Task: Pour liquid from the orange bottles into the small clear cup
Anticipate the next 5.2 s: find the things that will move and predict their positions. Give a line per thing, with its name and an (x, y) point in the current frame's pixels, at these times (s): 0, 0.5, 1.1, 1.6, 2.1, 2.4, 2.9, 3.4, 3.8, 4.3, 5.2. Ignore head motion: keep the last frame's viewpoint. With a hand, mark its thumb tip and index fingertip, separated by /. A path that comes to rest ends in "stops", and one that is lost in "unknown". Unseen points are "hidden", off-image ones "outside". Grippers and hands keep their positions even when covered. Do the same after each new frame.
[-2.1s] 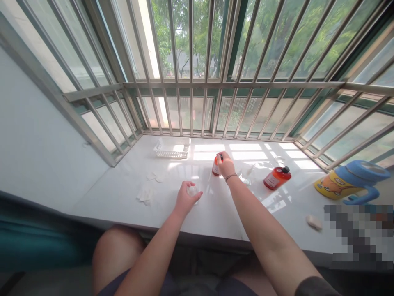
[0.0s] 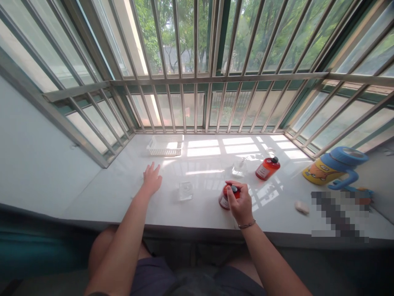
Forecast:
small clear plastic cup: (185, 192) (185, 192) (185, 192) (185, 192) (185, 192) (185, 192) (185, 192) (185, 192) (185, 192) (185, 192) (203, 202)
black bottle cap: (235, 189) (233, 189) (234, 188) (234, 187) (235, 188) (235, 188) (235, 188) (220, 183) (156, 192) (160, 193) (160, 193)
left hand: (160, 176)/(160, 167) (205, 195)/(206, 187) (223, 196)/(227, 188) (234, 194)/(233, 181) (236, 193)/(233, 185) (236, 193)/(234, 184) (237, 192)/(234, 185) (220, 187)/(221, 179) (162, 189)/(160, 189) (168, 189)/(165, 183) (210, 213)/(198, 191)
right hand: (229, 188)/(232, 186) (230, 189)/(230, 186) (226, 190)/(228, 186) (227, 190)/(234, 183) (226, 190)/(231, 184) (226, 190)/(231, 183) (226, 190)/(231, 185) (226, 190)/(233, 186) (226, 190)/(233, 187) (226, 190)/(233, 187) (215, 222)/(225, 204)

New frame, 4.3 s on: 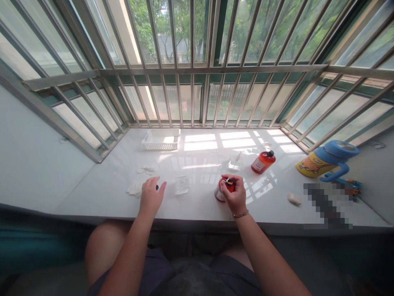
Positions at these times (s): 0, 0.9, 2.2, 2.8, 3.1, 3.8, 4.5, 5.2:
orange bottle with white label: (224, 189) (222, 188) (215, 188) (195, 198) stops
small clear plastic cup: (182, 186) (199, 195) (251, 197) (222, 201) (220, 203) (220, 201) (219, 199) (219, 197)
left hand: (164, 183)/(161, 178) (206, 206)/(194, 185) (224, 197)/(213, 180) (202, 211)/(195, 187) (201, 210)/(200, 190) stops
right hand: (222, 183)/(228, 180) (210, 214)/(220, 197) (245, 200)/(260, 189) (221, 212)/(226, 192) (218, 213)/(221, 190) (219, 210)/(216, 187) (217, 208)/(212, 184) (217, 207)/(213, 185)

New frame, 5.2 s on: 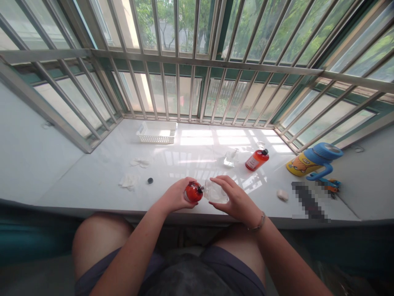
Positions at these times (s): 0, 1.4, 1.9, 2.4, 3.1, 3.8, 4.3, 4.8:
small clear plastic cup: (216, 192) (215, 190) (216, 189) (216, 187) (216, 185) (216, 184) stops
right hand: (213, 201)/(210, 180) (216, 197)/(210, 179) (217, 195)/(210, 180) (217, 195)/(210, 181) (219, 193)/(210, 181) stops

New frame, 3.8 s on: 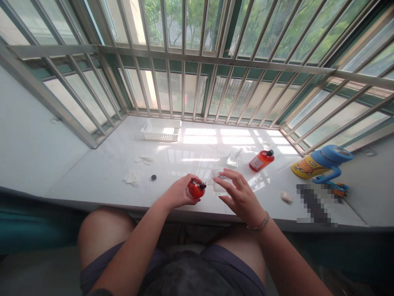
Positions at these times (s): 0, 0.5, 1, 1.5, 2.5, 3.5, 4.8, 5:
small clear plastic cup: (220, 183) (220, 181) (219, 180) (219, 180) (216, 178) (213, 176) (210, 174) (209, 174)
right hand: (222, 191)/(214, 180) (223, 191)/(213, 180) (224, 190)/(213, 180) (224, 188)/(212, 179) (221, 186)/(209, 180) (220, 185)/(207, 180) (220, 183)/(203, 181) (220, 183)/(202, 181)

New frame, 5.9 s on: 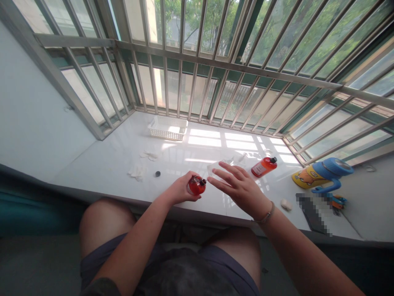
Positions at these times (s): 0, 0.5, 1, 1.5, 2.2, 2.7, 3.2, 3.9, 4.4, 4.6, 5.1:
orange bottle with white label: (196, 185) (196, 185) (196, 185) (195, 185) (195, 185) (194, 185) (190, 180) stops
small clear plastic cup: (215, 173) (215, 173) (213, 172) (211, 172) (209, 173) (213, 183) (221, 189) (217, 193) (217, 193) (216, 193) (216, 197)
small translucent white lid: (151, 155) (151, 155) (151, 155) (151, 155) (151, 155) (151, 155) (151, 155) (155, 154) (156, 151) (166, 149) (228, 188)
left hand: (200, 198)/(199, 178) (200, 198)/(199, 178) (200, 198)/(198, 178) (199, 198)/(198, 178) (199, 199)/(197, 178) (201, 199)/(197, 177) (197, 195)/(188, 167) (153, 160)/(157, 154) (160, 153)/(159, 148) (170, 152)/(167, 146) (227, 195)/(229, 184)
right hand: (224, 184)/(209, 181) (223, 183)/(208, 181) (221, 182)/(206, 181) (219, 182)/(204, 181) (216, 183)/(202, 180) (214, 187)/(209, 174) (216, 193)/(226, 181) (214, 197)/(224, 185) (213, 196)/(223, 184) (214, 196)/(223, 184) (212, 200)/(220, 186)

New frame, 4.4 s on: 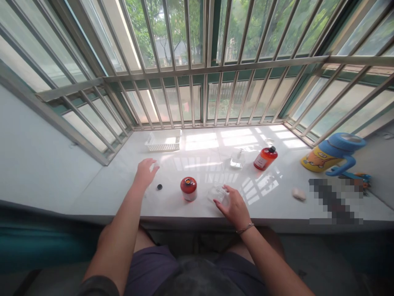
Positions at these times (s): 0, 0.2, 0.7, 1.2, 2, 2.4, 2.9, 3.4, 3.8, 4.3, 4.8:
small clear plastic cup: (219, 196) (218, 196) (219, 201) (220, 199) (217, 196) (217, 197) (217, 197) (217, 197) (218, 197) (216, 200) (240, 192)
small translucent white lid: (154, 166) (159, 163) (220, 191) (219, 189) (216, 192) (215, 192) (216, 193) (215, 193) (216, 192) (215, 192) (243, 184)
left hand: (158, 167)/(157, 162) (162, 165)/(160, 160) (222, 198)/(222, 186) (219, 193)/(219, 184) (225, 205)/(214, 184) (225, 205)/(215, 183) (224, 205)/(214, 184) (224, 205)/(214, 184) (223, 204)/(214, 184) (221, 203)/(213, 184) (203, 226)/(203, 222)
right hand: (216, 200)/(223, 186) (216, 200)/(223, 186) (216, 204)/(220, 188) (215, 205)/(220, 189) (219, 207)/(221, 187) (226, 208)/(227, 186) (228, 204)/(230, 187) (228, 205)/(231, 187) (219, 198)/(228, 183) (214, 195)/(225, 189) (242, 187)/(254, 184)

